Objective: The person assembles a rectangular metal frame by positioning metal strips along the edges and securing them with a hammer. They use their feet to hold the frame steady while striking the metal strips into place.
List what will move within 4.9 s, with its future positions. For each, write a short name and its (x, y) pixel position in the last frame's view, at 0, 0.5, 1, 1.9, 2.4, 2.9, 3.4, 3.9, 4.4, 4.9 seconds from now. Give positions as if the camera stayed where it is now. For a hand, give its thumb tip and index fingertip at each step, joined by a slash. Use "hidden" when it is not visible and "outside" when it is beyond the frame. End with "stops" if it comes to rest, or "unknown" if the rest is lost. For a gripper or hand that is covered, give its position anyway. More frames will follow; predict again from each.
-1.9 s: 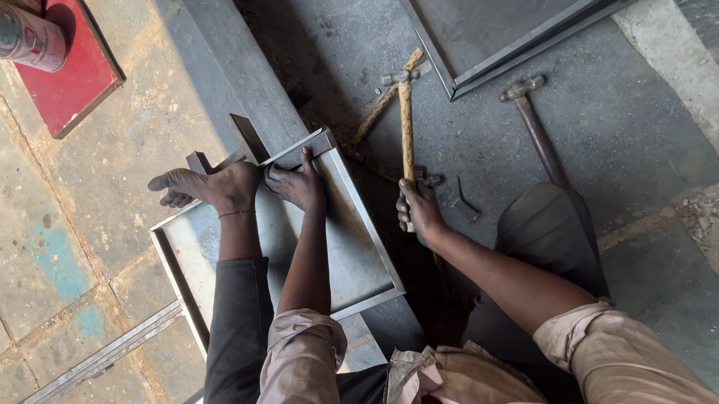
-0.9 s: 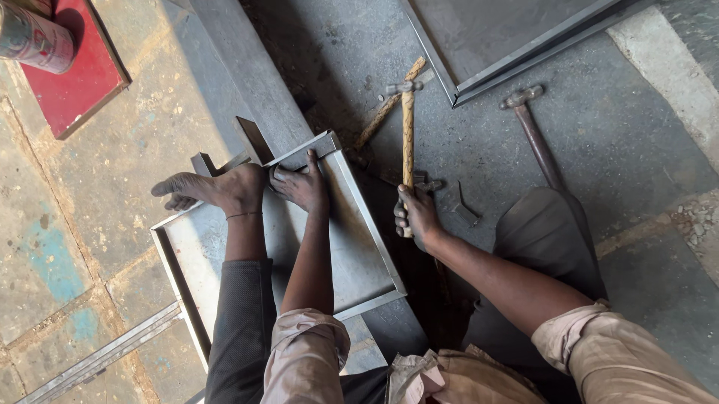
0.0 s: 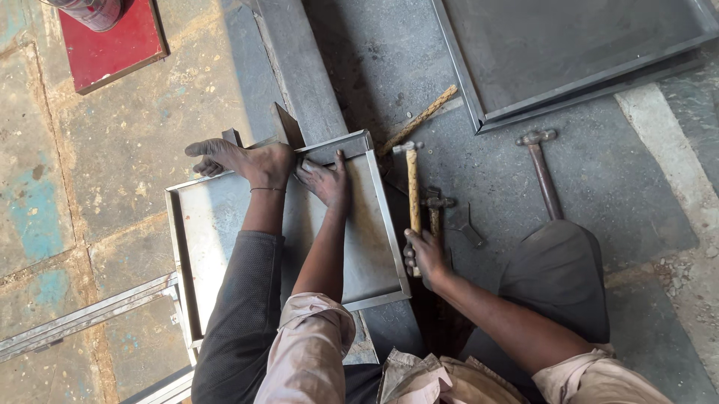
small ball-peen hammer with yellow handle: (413, 200) (423, 190) (451, 169) (433, 178) (478, 156) (450, 182) (416, 195) (427, 161) (449, 170) (422, 166)
small flat metal block: (335, 154) (338, 160) (338, 165) (341, 159) (342, 156) (345, 156) (344, 160) (347, 162) (347, 159) (351, 169)
left hand: (344, 152)/(306, 160) (344, 155)/(306, 162) (344, 158)/(308, 163) (367, 165)/(350, 145) (358, 163)/(352, 143) (365, 160)/(354, 142) (367, 160)/(355, 144) (370, 163)/(359, 145) (365, 163)/(359, 146) (361, 160)/(361, 146)
right hand: (410, 229)/(413, 239) (418, 226)/(420, 239) (435, 207)/(432, 220) (430, 214)/(431, 228) (442, 210)/(440, 223) (427, 217)/(429, 228) (417, 224)/(421, 235) (426, 215)/(434, 223) (454, 209)/(466, 205) (452, 197)/(469, 187)

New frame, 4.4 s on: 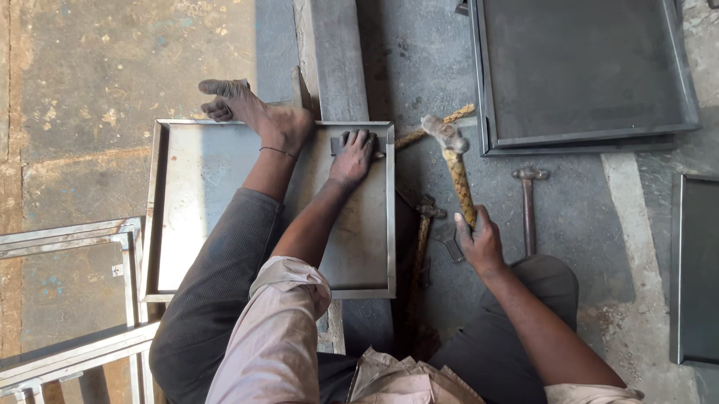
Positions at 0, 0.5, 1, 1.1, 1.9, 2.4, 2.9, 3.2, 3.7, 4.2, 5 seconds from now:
small ball-peen hammer with yellow handle: (460, 182) (433, 172) (442, 150) (431, 172) (438, 192) (501, 173) (420, 204) (439, 176) (428, 178) (448, 156) (437, 164)
small flat metal block: (356, 145) (358, 156) (358, 141) (360, 153) (361, 155) (359, 138) (354, 151) (357, 146) (358, 152) (363, 132) (363, 140)
right hand: (455, 220)/(466, 219) (455, 208)/(471, 203) (457, 197)/(470, 190) (452, 206)/(467, 190) (430, 226)/(431, 234) (453, 215)/(445, 228) (425, 227)/(427, 238) (442, 223)/(453, 223) (453, 213)/(469, 205) (458, 215)/(473, 217) (455, 210)/(469, 205)

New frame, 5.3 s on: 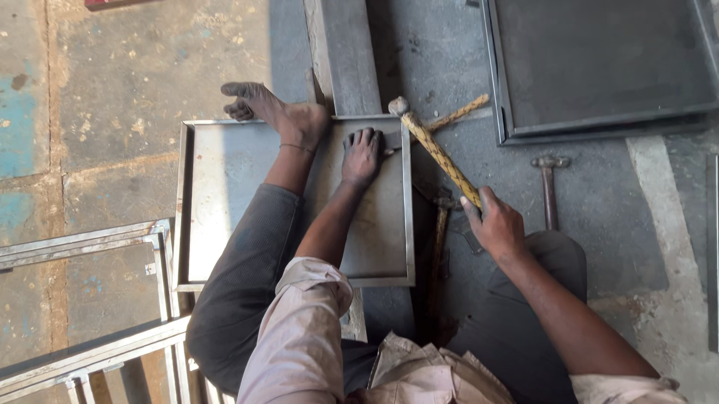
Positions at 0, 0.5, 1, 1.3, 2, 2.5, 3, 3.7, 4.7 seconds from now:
small ball-peen hammer with yellow handle: (442, 159) (443, 187) (465, 191) (455, 212) (474, 218) stops
large ball-peen hammer with yellow handle: (437, 247) (437, 247) (437, 247) (437, 247) (437, 247) (459, 247) (441, 160) (427, 201) (454, 275)
small flat metal block: (371, 141) (367, 166) (373, 166) (368, 207) (342, 198) (341, 198) (332, 190) (335, 212) (335, 189)
shiny rectangular metal tray frame: (295, 202) (295, 202) (295, 202) (295, 202) (295, 202) (295, 202) (277, 191) (278, 201) (279, 179)
left hand: (380, 152)/(377, 140) (388, 160)/(377, 142) (375, 177)/(363, 161) (363, 222)/(359, 208) (346, 214)/(334, 194) (338, 211)/(327, 193) (332, 204)/(321, 191) (331, 207)/(318, 192) (339, 201)/(319, 190)
right hand: (462, 204)/(477, 199) (454, 221)/(467, 222) (462, 230)/(465, 242) (453, 242)/(463, 248) (472, 238)/(486, 229) (450, 229)/(458, 222) (420, 148)/(419, 120) (416, 214)/(401, 194) (450, 271)/(438, 246)

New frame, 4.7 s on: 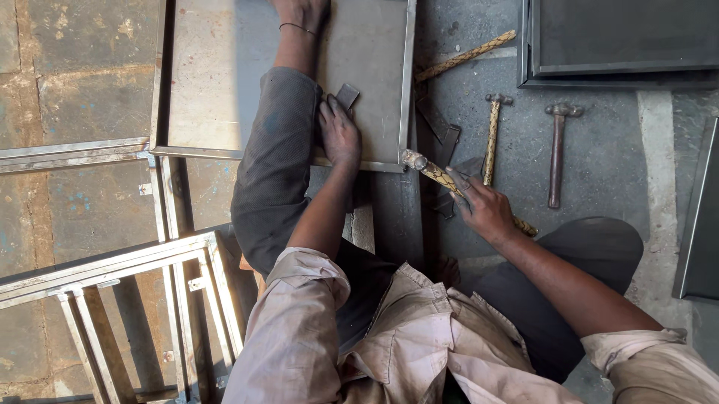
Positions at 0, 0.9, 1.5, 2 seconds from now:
large ball-peen hammer with yellow handle: (463, 193) (460, 200) (454, 192) (452, 214)
right hand: (455, 196)/(449, 166) (451, 199)/(450, 169) (441, 193)/(438, 162) (435, 195)/(441, 179)

